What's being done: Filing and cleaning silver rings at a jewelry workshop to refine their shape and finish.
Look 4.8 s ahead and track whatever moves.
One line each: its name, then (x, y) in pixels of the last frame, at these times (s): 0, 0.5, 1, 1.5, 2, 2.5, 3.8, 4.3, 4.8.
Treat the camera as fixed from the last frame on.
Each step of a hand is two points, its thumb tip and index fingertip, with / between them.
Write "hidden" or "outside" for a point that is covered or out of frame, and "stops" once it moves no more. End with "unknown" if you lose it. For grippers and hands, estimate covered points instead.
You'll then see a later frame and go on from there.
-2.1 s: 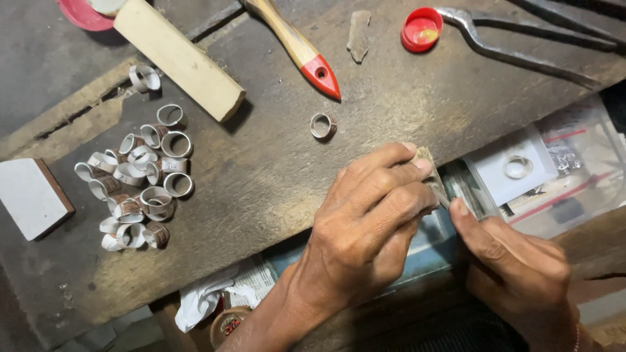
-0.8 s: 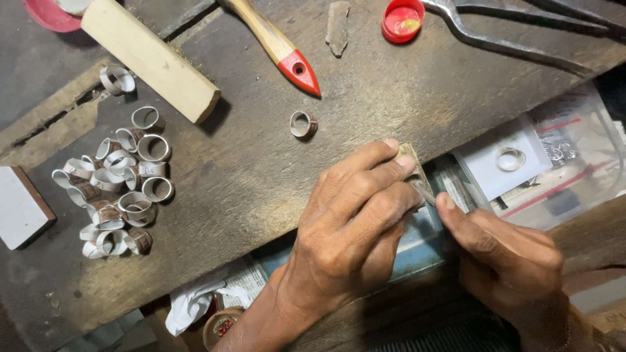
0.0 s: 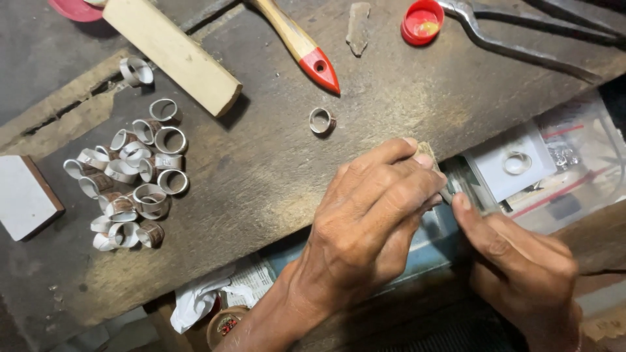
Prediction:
red-handled needle file: (449, 196) (450, 189) (453, 198) (448, 190) (448, 191) (447, 185) (454, 162) stops
silver band ring: hidden hidden (426, 206) (427, 208) (426, 210) (427, 203) (335, 248) (280, 263) (277, 248)
left hand: (418, 190)/(437, 182) (425, 193)/(439, 183) (432, 208)/(438, 186) (429, 213)/(443, 185) (427, 210)/(442, 187) (430, 212)/(440, 186) (350, 273)/(334, 253) (300, 280)/(291, 273) (298, 271)/(293, 253)
right hand: (482, 227)/(461, 201) (476, 222)/(461, 194) (476, 239)/(462, 210) (470, 226)/(462, 198) (473, 231)/(461, 203) (464, 234)/(456, 203) (466, 181)/(468, 154) (457, 185)/(464, 158) (462, 183)/(467, 159)

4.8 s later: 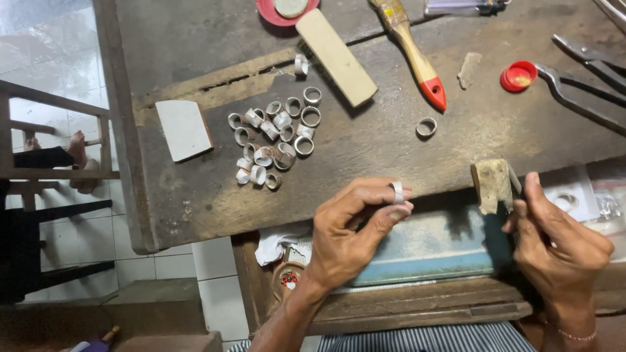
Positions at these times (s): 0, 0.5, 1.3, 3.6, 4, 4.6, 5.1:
red-handled needle file: (515, 182) (530, 189) (501, 160) hidden (435, 199) (441, 205) (439, 207)
silver band ring: (397, 193) (395, 194) hidden (436, 174) stops
tarnished silver band ring: (426, 128) (426, 128) (426, 128) (380, 181) (424, 207) (439, 217) (438, 217)
left hand: (406, 212)/(404, 201) (403, 209)/(396, 198) (407, 164)/(397, 142) (364, 188)/(362, 173) (401, 207)/(406, 194) (422, 214)/(427, 209) (422, 216)/(427, 214)
right hand: (518, 197)/(528, 177) (532, 218)/(541, 179) (515, 179)/(516, 156) (565, 198)/(569, 158) (429, 226)/(441, 190) (429, 231)/(446, 193) (431, 236)/(451, 200)

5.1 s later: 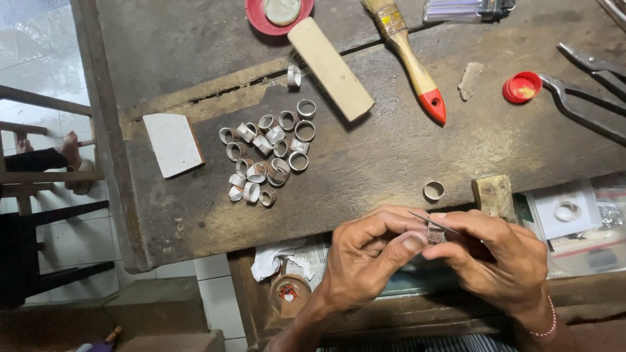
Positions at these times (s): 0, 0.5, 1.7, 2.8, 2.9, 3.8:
red-handled needle file: (436, 224) (425, 220) (426, 220) (421, 214) stops
left hand: (418, 240)/(424, 236) (414, 232)/(420, 232) (424, 245)/(423, 237) (428, 249)/(423, 239) (429, 250)/(424, 238) (426, 245)/(426, 236)
right hand: (428, 254)/(449, 218) (430, 246)/(438, 214) (435, 245)/(436, 212) (437, 243)/(433, 209) (438, 244)/(433, 209) (442, 240)/(435, 209)

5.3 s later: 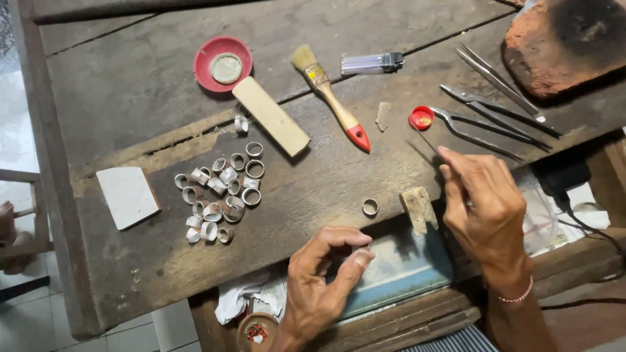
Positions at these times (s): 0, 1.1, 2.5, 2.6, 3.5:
red-handled needle file: (433, 150) (437, 162) stops
wooden brass-bristle brush: (271, 116) (275, 117) (328, 249) (339, 250) (389, 287)
left hand: (365, 255)/(366, 242) (378, 265)/(378, 264) (329, 280)/(305, 248) (327, 276)/(304, 245) (367, 280)/(355, 234)
right hand: (445, 168)/(444, 149) (299, 174)/(294, 145) (384, 276)/(353, 216) (385, 268)/(365, 215) (412, 266)/(400, 244)

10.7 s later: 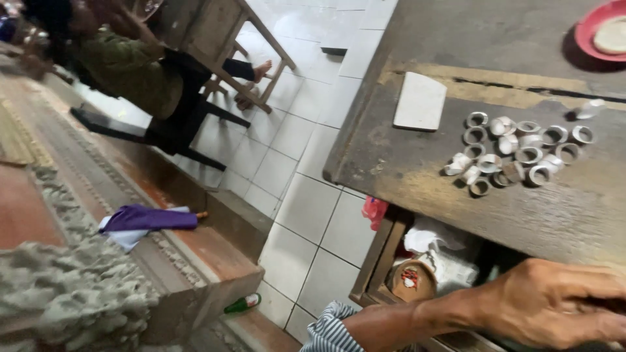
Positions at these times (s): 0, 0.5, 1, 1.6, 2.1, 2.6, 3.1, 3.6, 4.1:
wooden brass-bristle brush: hidden outside outside outside outside outside outside (600, 284) (621, 285)
tarnished silver band ring: hidden outside outside outside outside outside (623, 225) stops
left hand: (614, 285)/outside outside (622, 313)/outside outside (621, 307)/outside outside (577, 207)/(566, 161) (590, 220)/(558, 104) (616, 189)/outside

